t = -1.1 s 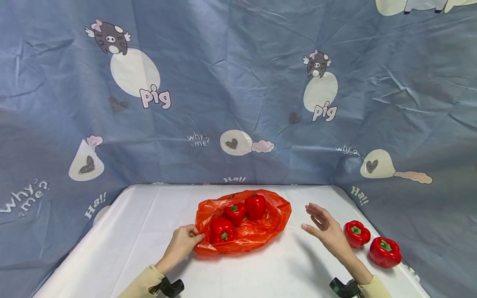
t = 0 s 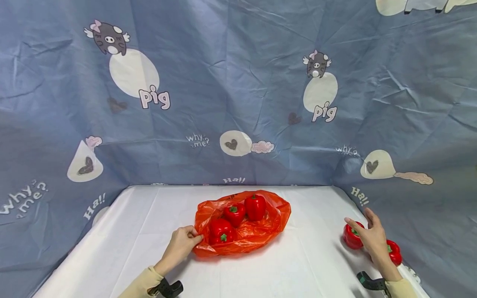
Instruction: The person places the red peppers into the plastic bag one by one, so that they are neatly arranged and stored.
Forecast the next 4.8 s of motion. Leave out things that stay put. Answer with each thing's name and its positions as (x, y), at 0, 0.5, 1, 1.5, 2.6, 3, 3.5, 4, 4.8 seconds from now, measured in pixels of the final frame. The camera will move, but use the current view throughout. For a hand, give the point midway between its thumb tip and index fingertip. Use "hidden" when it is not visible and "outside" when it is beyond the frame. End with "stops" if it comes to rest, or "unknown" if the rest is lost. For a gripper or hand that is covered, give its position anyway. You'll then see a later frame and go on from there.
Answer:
red bell pepper: (356, 235) (355, 235) (349, 232) (349, 232) (337, 225) (322, 221) (303, 216) (277, 220) (248, 222)
right hand: (354, 214) (355, 218) (345, 229) (344, 231) (331, 224) (316, 221) (295, 215) (269, 219) (242, 221)

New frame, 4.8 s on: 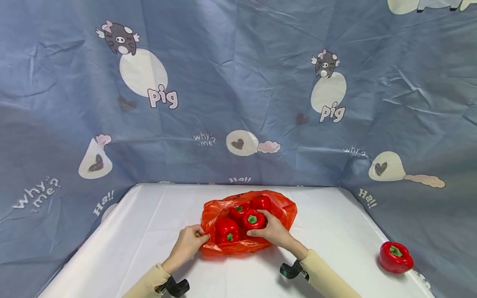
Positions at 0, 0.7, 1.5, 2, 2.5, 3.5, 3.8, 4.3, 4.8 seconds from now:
right hand: (247, 221) (244, 228) (254, 220) (265, 226) (288, 234) (344, 222) (367, 220) (380, 228) (387, 234)

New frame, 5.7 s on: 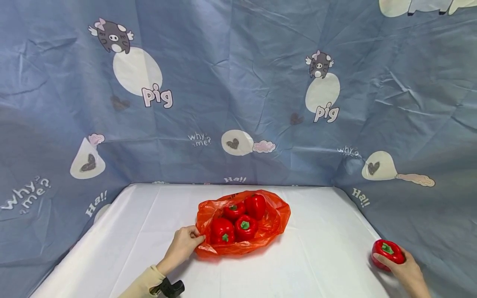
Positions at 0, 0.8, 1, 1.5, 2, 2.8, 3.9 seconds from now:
red bell pepper: (388, 255) (373, 248) (367, 245) (341, 234) (309, 228) (270, 218) hidden
right hand: (384, 253) (371, 245) (363, 241) (335, 231) (301, 225) (263, 215) unknown

